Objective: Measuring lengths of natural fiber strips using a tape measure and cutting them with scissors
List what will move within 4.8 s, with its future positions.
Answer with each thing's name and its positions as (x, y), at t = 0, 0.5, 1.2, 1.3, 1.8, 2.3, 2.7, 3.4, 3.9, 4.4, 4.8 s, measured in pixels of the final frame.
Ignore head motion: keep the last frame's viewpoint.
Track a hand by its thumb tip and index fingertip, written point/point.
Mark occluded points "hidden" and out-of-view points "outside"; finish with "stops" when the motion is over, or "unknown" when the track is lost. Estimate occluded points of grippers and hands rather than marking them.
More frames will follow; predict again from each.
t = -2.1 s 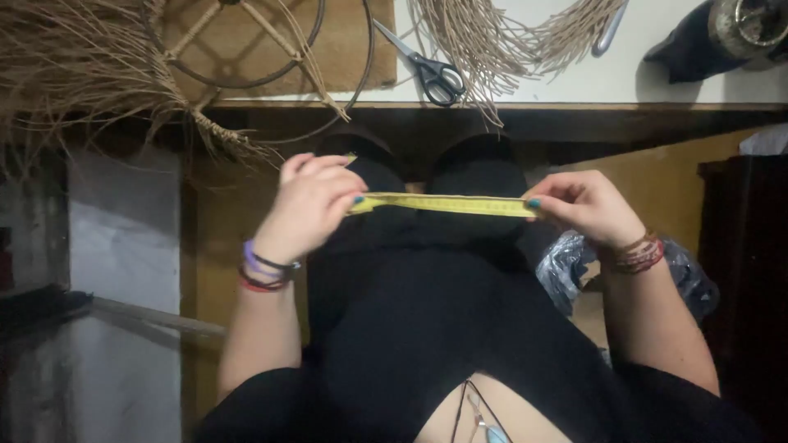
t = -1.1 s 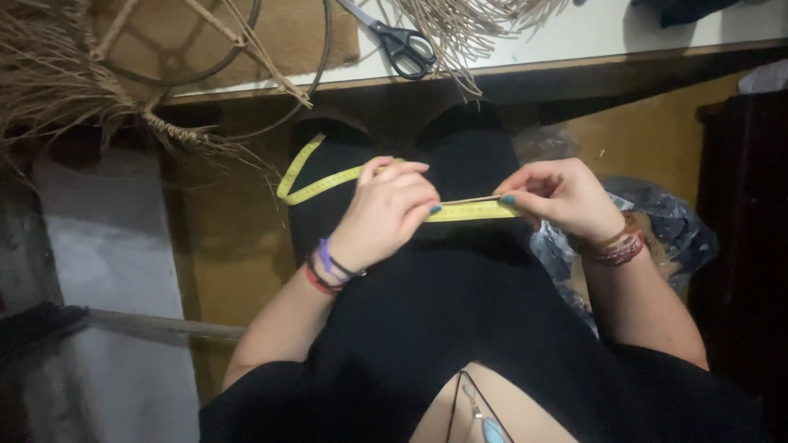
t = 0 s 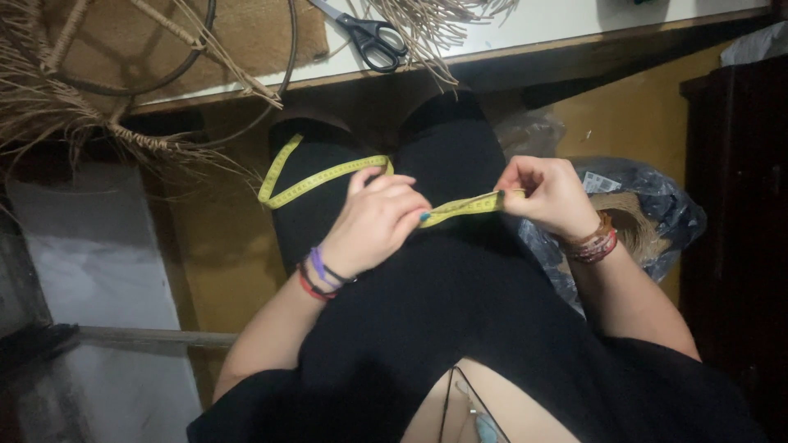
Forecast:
yellow tape measure: (369, 161) (368, 154) (364, 145) (364, 145) hidden hidden hidden hidden hidden hidden hidden
black-handled scissors: (362, 32) (362, 32) (362, 32) (362, 32) (356, 34) (372, 75) (376, 85) (463, 139) (435, 200) (405, 181) (399, 190)
small bunch of tan fiber strands: (462, 203) (500, 196) (462, 170) (453, 166) (373, 143) (378, 140) (377, 138) (373, 136) (367, 126) (405, 156) (387, 177)
left hand: (423, 214)/(425, 213) (496, 198)/(496, 202) (455, 174)/(455, 188) (430, 169)/(435, 183) (341, 158)/(354, 177) (344, 154)/(355, 173) (344, 151)/(355, 168) (337, 149)/(350, 162) (336, 143)/(349, 157) (385, 162)/(391, 182) (382, 187)/(389, 213)
right hand: (499, 197)/(496, 189) (506, 194)/(510, 192) (473, 163)/(463, 164) (462, 130)/(450, 130) (384, 63)/(396, 45) (411, 59)/(389, 51) (398, 67)/(390, 64) (498, 161)/(442, 135) (454, 232)/(437, 214) (402, 224)/(404, 195) (407, 227)/(403, 213)

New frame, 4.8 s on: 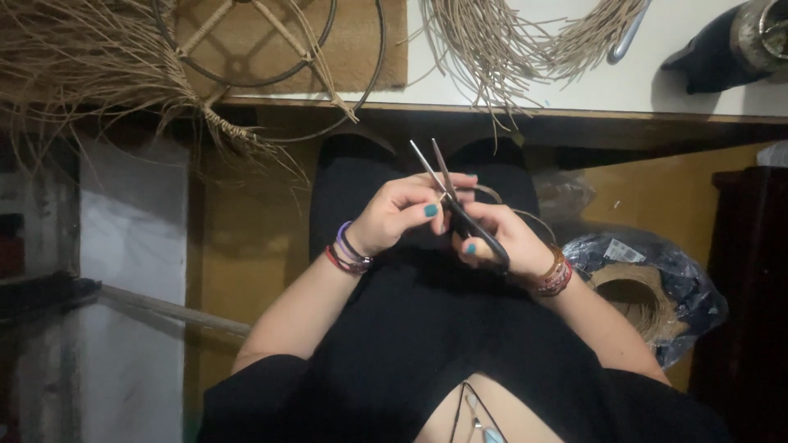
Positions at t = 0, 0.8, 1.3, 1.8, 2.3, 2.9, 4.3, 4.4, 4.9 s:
black-handled scissors: (458, 209) (425, 62) (432, 69) stops
small bunch of tan fiber strands: (446, 197) (420, 159) (442, 194) (463, 188) (446, 190) (449, 221) (453, 201) (447, 199) (418, 164)
left hand: (441, 204)/(439, 229) (406, 181)/(411, 201) (442, 159)/(455, 155) (464, 180)/(476, 174) (385, 133)/(400, 139) (430, 210)/(423, 159) (432, 214)/(428, 221) (431, 212)/(434, 207) (406, 173)/(409, 177)
right hand: (451, 246)/(447, 234) (435, 100)/(428, 95) (464, 178)/(447, 174) (456, 198)/(449, 223) (475, 203)/(465, 208) (481, 217)/(477, 223) (485, 195)/(482, 195) (468, 195)/(469, 193) (432, 140)/(430, 139)

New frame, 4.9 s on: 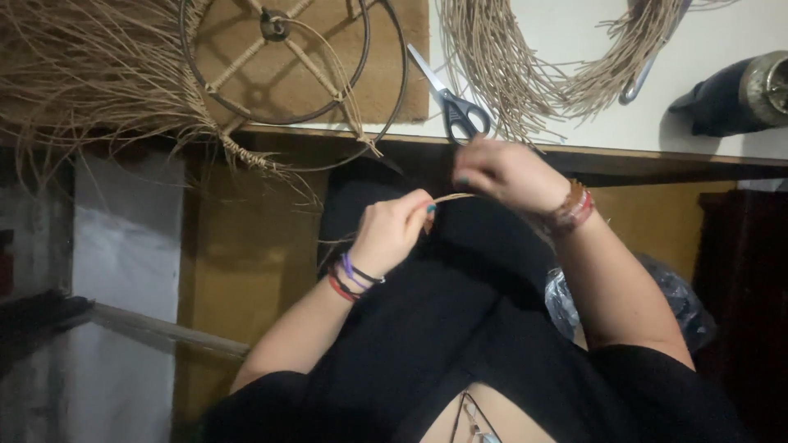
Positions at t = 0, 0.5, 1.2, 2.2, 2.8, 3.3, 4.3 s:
black-handled scissors: (453, 105) (468, 118) (529, 249) (514, 173) (459, 105) stops
small bunch of tan fiber strands: (440, 201) (424, 197) (483, 235) (451, 220) (433, 190) (472, 198) (452, 223)
left hand: (428, 209)/(431, 213) (410, 207)/(413, 217) (472, 241)/(472, 248) (444, 232)/(449, 245) (425, 204)/(442, 212) (471, 205)/(490, 197) (324, 161)/(343, 161)
right hand: (454, 177)/(451, 175) (473, 146)/(487, 119) (507, 285)/(496, 254) (491, 201)/(502, 166) (473, 205)/(460, 217) (473, 219)/(461, 213) (547, 238)/(544, 251)

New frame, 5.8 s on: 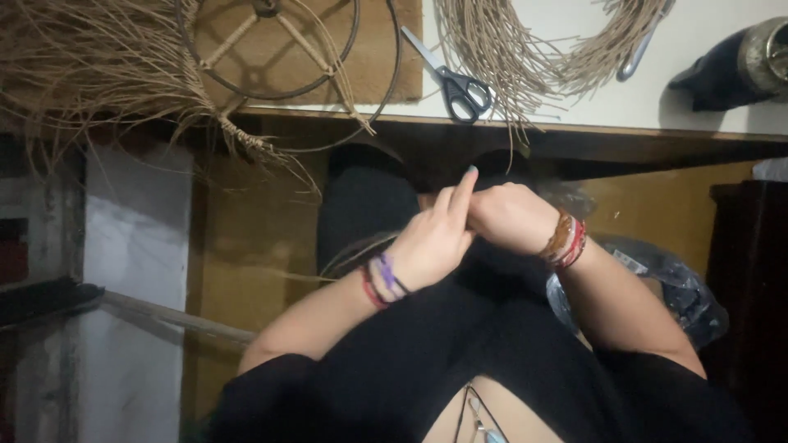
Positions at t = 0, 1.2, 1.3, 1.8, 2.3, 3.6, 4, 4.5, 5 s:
black-handled scissors: (452, 82) (520, 233) (507, 227) (500, 228) (457, 78) (449, 81) stops
small bunch of tan fiber strands: (388, 239) (443, 190) (457, 199) (468, 222) (442, 200) (483, 184) (459, 189) (441, 233) (449, 211)
left hand: (469, 234)/(471, 169) (432, 187)/(440, 189) (452, 194)/(454, 198) (469, 226)/(476, 248) (437, 206)/(442, 226) (487, 183)/(503, 185) (364, 120)/(370, 115) (365, 174)/(364, 145) (394, 208)/(400, 210)
right hand: (463, 219)/(470, 214) (529, 270)/(502, 261) (500, 276)/(484, 254) (494, 271)/(484, 257) (463, 104)/(476, 76) (486, 196)/(480, 188) (510, 209)/(503, 225) (500, 226)/(493, 225) (524, 215)/(510, 209)

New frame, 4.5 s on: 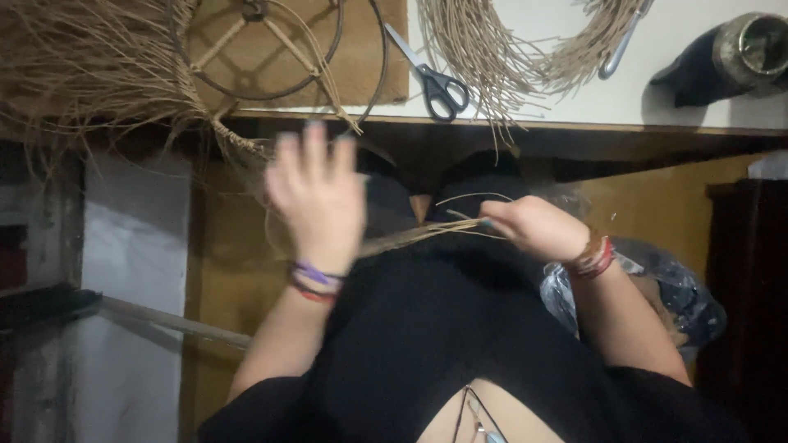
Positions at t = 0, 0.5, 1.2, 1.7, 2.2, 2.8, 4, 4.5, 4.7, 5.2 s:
black-handled scissors: (432, 81) (432, 81) (432, 81) (427, 76) (462, 136) (465, 208) (430, 76) stops
small bunch of tan fiber strands: (431, 230) (438, 207) (349, 221) (411, 172) (390, 168) (434, 198) (405, 171) (451, 170) (461, 169) (434, 187)
left hand: (353, 171)/(351, 143) (383, 205)/(389, 206) (451, 236)/(451, 168) (403, 180)/(407, 188) (378, 174)/(389, 178) (426, 205)/(432, 200) (404, 172)/(419, 189) (455, 172)/(469, 174) (463, 174)/(475, 180) (309, 123)/(313, 112)
right hand: (488, 222)/(482, 221) (512, 209)/(498, 204) (456, 220)/(453, 215) (452, 105)/(456, 96) (467, 180)/(463, 137) (459, 238)/(454, 228) (440, 192)/(433, 188) (455, 192)/(449, 189) (459, 191)/(450, 187) (506, 214)/(504, 229)

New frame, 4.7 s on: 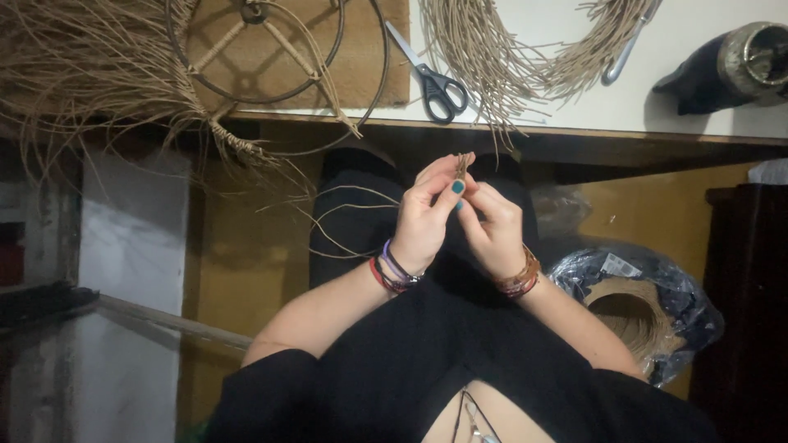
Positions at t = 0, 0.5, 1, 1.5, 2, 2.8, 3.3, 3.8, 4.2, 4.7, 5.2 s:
black-handled scissors: (431, 80) (431, 80) (431, 80) (431, 80) (431, 80) (431, 80) (433, 90) (469, 217) (468, 220) (457, 85) (438, 70)
small bunch of tan fiber strands: (461, 175) (433, 191) (450, 235) (435, 217) (411, 213) (423, 185) (395, 169) (430, 187) (441, 215) (429, 197) (417, 207)
left hand: (462, 180)/(475, 185) (309, 125)/(312, 114) (440, 218)/(420, 161) (376, 218)/(368, 225) (343, 221)/(348, 182) (420, 192)/(421, 196) (384, 175)/(395, 185) (424, 194)/(425, 198) (444, 217)/(445, 239) (427, 201)/(433, 223) (408, 203)/(412, 225)
right hand: (459, 197)/(450, 192) (505, 219)/(503, 234) (476, 234)/(466, 228) (529, 223)/(519, 219) (497, 223)/(497, 221) (434, 172)/(438, 171) (441, 126)/(452, 98) (469, 257)/(457, 245) (462, 260)/(458, 250) (461, 123)/(472, 84) (454, 185)/(451, 210)

